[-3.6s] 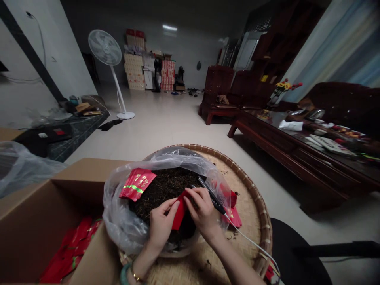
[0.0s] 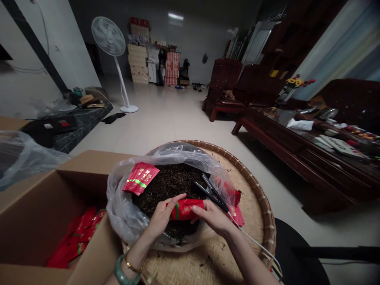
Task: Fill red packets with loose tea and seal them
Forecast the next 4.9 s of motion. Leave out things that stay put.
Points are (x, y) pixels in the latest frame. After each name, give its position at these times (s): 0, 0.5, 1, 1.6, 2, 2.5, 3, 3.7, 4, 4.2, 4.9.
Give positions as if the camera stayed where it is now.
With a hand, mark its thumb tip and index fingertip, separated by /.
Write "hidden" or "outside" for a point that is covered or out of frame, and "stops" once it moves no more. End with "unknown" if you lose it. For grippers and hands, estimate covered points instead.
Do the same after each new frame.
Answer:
red foil tea packet: (187, 209) (186, 209) (184, 202) (158, 194) (157, 193) (155, 191) (160, 193) (165, 193) (169, 194) (170, 194) (179, 194)
handful of loose tea leaves: hidden hidden hidden hidden hidden (181, 193) (187, 195) (193, 190) (192, 188) (195, 186) (194, 180)
left hand: (176, 197)/(185, 195) (173, 196)/(183, 194) (181, 208)/(185, 193) (163, 198)/(156, 186) (161, 197)/(155, 186) (159, 196)/(152, 185) (164, 197)/(159, 185) (168, 197)/(165, 186) (170, 198)/(168, 187) (170, 198)/(168, 187) (178, 199)/(178, 186)
right hand: (192, 207)/(183, 208) (195, 205)/(185, 210) (186, 202)/(178, 206) (179, 198)/(170, 178) (179, 193)/(173, 183) (186, 186)/(180, 182) (189, 183)/(184, 180) (193, 177)/(190, 178) (195, 176)/(191, 175) (197, 174)/(192, 173) (204, 166)/(195, 166)

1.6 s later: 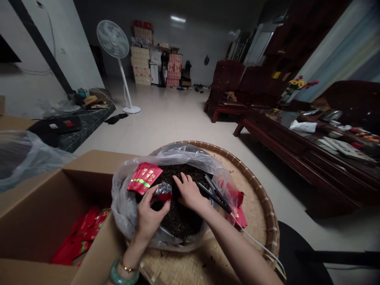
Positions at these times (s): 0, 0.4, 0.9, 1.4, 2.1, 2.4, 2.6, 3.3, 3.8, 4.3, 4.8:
red foil tea packet: (163, 194) (162, 193) (159, 191) (164, 192) (169, 193) (173, 194) (174, 194) (183, 194) (178, 196) (181, 196) (183, 196)
handful of loose tea leaves: hidden hidden (185, 193) (191, 195) (196, 190) (195, 188) (198, 186) (199, 180) (189, 186) hidden hidden
left hand: (167, 198)/(160, 186) (165, 197)/(159, 186) (164, 196)/(156, 185) (168, 197)/(163, 185) (172, 197)/(169, 186) (174, 198)/(172, 187) (175, 198)/(173, 187) (182, 199)/(181, 186) stops
right hand: (183, 198)/(174, 178) (182, 193)/(176, 183) (190, 186)/(183, 182) (192, 184)/(187, 180) (197, 177)/(194, 179) (199, 177)/(195, 176) (200, 175)/(196, 174) (208, 166)/(200, 166) (198, 174)/(187, 173) (190, 190)/(186, 179) (189, 188)/(184, 184)

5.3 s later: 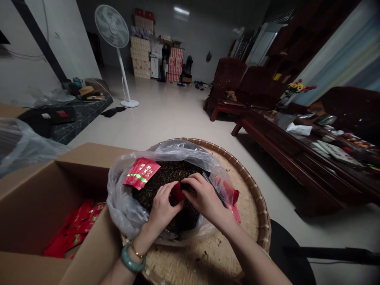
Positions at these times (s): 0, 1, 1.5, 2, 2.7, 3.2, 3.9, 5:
red foil tea packet: (178, 192) (175, 194) (172, 196) (172, 195) (172, 198) (174, 195) (183, 200) (179, 207)
left hand: (180, 197)/(179, 183) (178, 199)/(176, 182) (172, 198)/(171, 181) (174, 197)/(173, 180) (178, 201)/(174, 183) (179, 199)/(176, 181) (191, 207)/(189, 200) (183, 211)/(188, 202)
right hand: (185, 191)/(178, 183) (184, 199)/(178, 189) (184, 196)/(181, 191) (190, 186)/(187, 183) (180, 206)/(174, 201) (179, 200)/(177, 198) (191, 189)/(189, 189) (191, 213)/(185, 211)

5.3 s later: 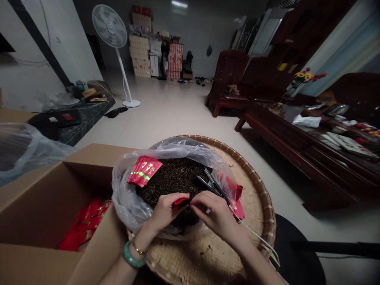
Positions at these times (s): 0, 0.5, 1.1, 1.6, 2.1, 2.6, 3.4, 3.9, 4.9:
red foil tea packet: (180, 203) (181, 202) (180, 204) (180, 203) (179, 202) (178, 203) (184, 195) (186, 191) (181, 193)
left hand: (186, 205)/(190, 198) (185, 204)/(189, 196) (184, 204)/(189, 198) (185, 205)/(189, 198) (185, 204)/(189, 196) (185, 204)/(188, 198) (189, 193)/(188, 189) (189, 195)/(188, 184) (178, 192)/(185, 183)
right hand: (194, 207)/(190, 208) (195, 205)/(191, 202) (189, 212)/(186, 209) (188, 203)/(183, 202) (188, 212)/(183, 200) (185, 211)/(180, 196) (188, 183)/(191, 185) (189, 182)/(190, 181) (183, 190)/(183, 191)

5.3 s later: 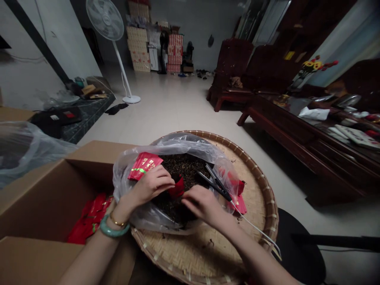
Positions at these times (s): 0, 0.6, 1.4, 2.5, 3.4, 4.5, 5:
red foil tea packet: (177, 188) (177, 186) (178, 189) (181, 189) (179, 190) (186, 195) (189, 198)
left hand: (173, 185)/(175, 185) (172, 186)/(176, 184) (179, 188)/(181, 190) (177, 191)/(179, 191) (177, 192)/(180, 191) (190, 182)/(189, 185) (195, 187)/(192, 187)
right hand: (184, 200)/(182, 198) (191, 197)/(187, 197) (184, 178)/(180, 177) (187, 189)/(181, 182) (182, 198)/(181, 191) (189, 180)/(190, 182) (192, 178)/(191, 184)

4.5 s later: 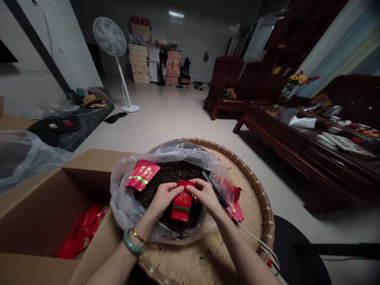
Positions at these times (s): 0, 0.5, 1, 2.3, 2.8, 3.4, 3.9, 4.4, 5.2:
red foil tea packet: (182, 201) (185, 204) (181, 198) (183, 201) (184, 202) (185, 202) (186, 202) (181, 213) hidden
black handheld heat sealer: (216, 192) (216, 192) (208, 185) (202, 190) (200, 188) (209, 191) (209, 188) (212, 192) (212, 192)
left hand: (187, 188)/(185, 192) (191, 193)/(189, 193) (188, 191)/(188, 189) (193, 201)/(190, 196) (191, 202)/(188, 198) (192, 204)/(190, 199) (194, 202)/(192, 195) (186, 187)/(185, 198) (151, 174)/(151, 171)
right hand: (186, 186)/(187, 189) (188, 185)/(188, 190) (204, 187)/(206, 176) (200, 195)/(196, 185) (197, 192)/(193, 185) (202, 188)/(198, 183) (198, 184)/(197, 181) (188, 192)/(187, 200) (182, 180)/(180, 179)

